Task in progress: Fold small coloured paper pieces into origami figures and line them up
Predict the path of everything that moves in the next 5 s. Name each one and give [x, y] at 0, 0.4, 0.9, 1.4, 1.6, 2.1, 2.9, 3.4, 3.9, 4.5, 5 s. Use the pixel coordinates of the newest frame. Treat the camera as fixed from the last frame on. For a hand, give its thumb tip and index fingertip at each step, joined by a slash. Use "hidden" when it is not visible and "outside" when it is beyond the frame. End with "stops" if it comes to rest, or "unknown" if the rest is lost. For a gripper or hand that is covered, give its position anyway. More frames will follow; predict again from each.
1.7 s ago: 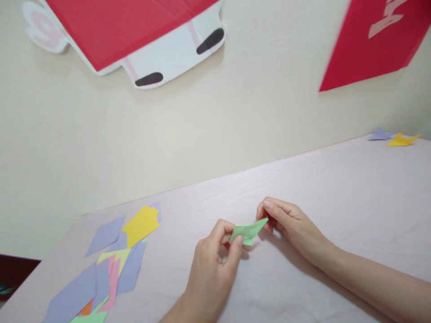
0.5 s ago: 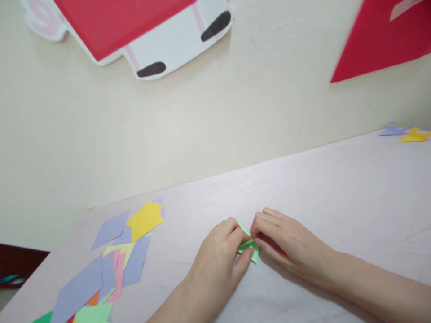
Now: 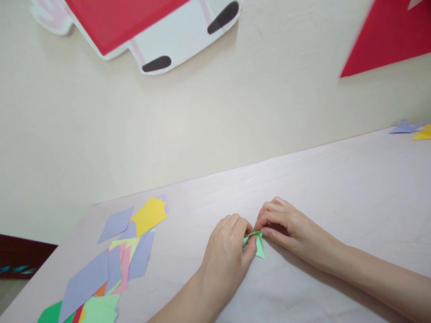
light green origami paper: [255, 241] [253, 242] [254, 243] [252, 243] [252, 242] [249, 218] [253, 233] [253, 224] [249, 222] [250, 222] [253, 227]
left hand: [250, 236]/[253, 241] [247, 233]/[251, 241] [253, 232]/[254, 237] [249, 225]/[251, 235] [248, 222]/[252, 234] [256, 222]/[248, 207] [268, 237]/[271, 226] [257, 221]/[263, 222] [251, 218]/[253, 224] [252, 217]/[256, 223] [257, 220]/[259, 229]
right hand: [260, 227]/[260, 237] [256, 232]/[257, 236] [254, 232]/[255, 234] [252, 229]/[256, 235] [253, 228]/[257, 234] [255, 213]/[265, 224] [255, 224]/[248, 233] [255, 220]/[251, 221] [254, 215]/[260, 225] [254, 208]/[259, 222] [251, 216]/[258, 222]

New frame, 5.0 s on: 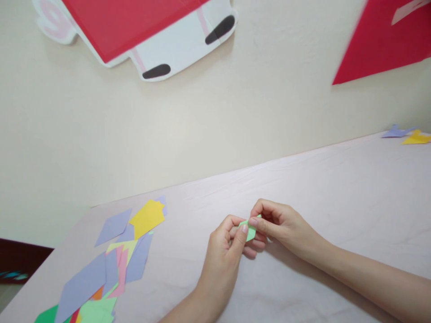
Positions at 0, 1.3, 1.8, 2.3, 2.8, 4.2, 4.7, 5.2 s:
light green origami paper: [249, 230] [246, 227] [242, 225] [245, 224] [248, 224] [240, 224] [243, 226] [245, 225]
left hand: [253, 222]/[255, 232] [257, 226]/[252, 241] [254, 225]/[250, 239] [257, 229]/[253, 236] [247, 219]/[240, 219] [246, 227]/[245, 226] [245, 223]/[244, 229] [244, 223]/[242, 231]
right hand: [248, 219]/[255, 225] [245, 220]/[262, 232] [249, 212]/[266, 226] [250, 212]/[268, 226] [252, 227]/[248, 219] [253, 219]/[253, 225] stops

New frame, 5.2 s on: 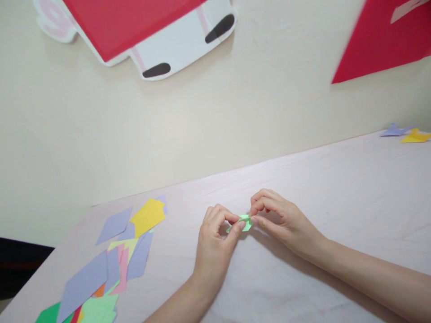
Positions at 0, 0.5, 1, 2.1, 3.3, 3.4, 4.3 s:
light green origami paper: [244, 223] [248, 228] [245, 216] [247, 225] [249, 231] [249, 231] [246, 223]
left hand: [243, 221]/[241, 229] [248, 225]/[248, 233] [238, 218]/[238, 225] [251, 224]/[250, 230] [255, 226]/[252, 238] [254, 226]/[250, 237] [248, 223]/[247, 229]
right hand: [251, 215]/[254, 222] [249, 220]/[253, 227] [243, 225]/[251, 232] [247, 218]/[252, 224] [248, 216]/[257, 226] [247, 220]/[256, 228] [249, 219]/[253, 225]

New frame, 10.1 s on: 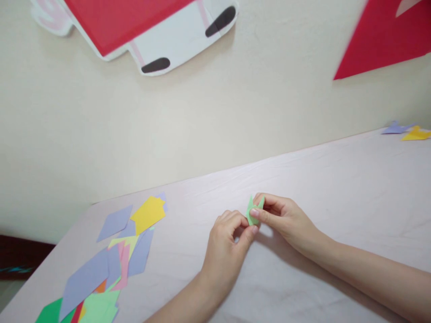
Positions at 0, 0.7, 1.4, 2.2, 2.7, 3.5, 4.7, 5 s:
light green origami paper: [253, 212] [251, 215] [246, 218] [245, 221] [244, 226] [241, 221] [244, 218] [246, 217]
left hand: [257, 226]/[254, 239] [261, 227]/[254, 229] [253, 219]/[255, 225] [254, 217]/[250, 231] [253, 216]/[247, 230] [249, 220]/[248, 230] [252, 220]/[249, 230] [252, 220]/[253, 229]
right hand: [249, 211]/[260, 221] [247, 213]/[257, 223] [253, 206]/[252, 215] [253, 219]/[256, 219] [255, 219]/[256, 222] [247, 215]/[254, 223] [248, 211]/[255, 221] [249, 207]/[255, 224]

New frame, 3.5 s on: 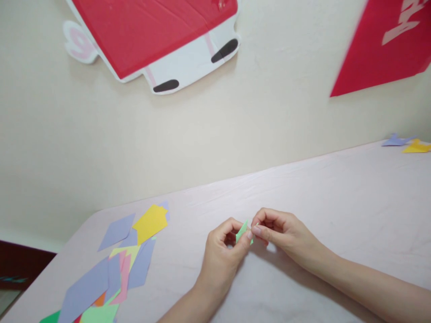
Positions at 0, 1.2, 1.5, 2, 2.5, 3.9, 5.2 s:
light green origami paper: [244, 233] [247, 229] [249, 229] [247, 229] [252, 236] [259, 220] [258, 223]
left hand: [252, 231]/[251, 243] [255, 232]/[252, 242] [255, 233]/[256, 242] [256, 233]/[253, 244] [261, 239]/[253, 254] [255, 232]/[253, 243] [254, 227]/[252, 233]
right hand: [250, 227]/[257, 235] [251, 223]/[258, 233] [252, 218]/[259, 237] [250, 220]/[260, 235] [250, 227]/[258, 239] [255, 218]/[260, 223] [256, 222]/[255, 229]

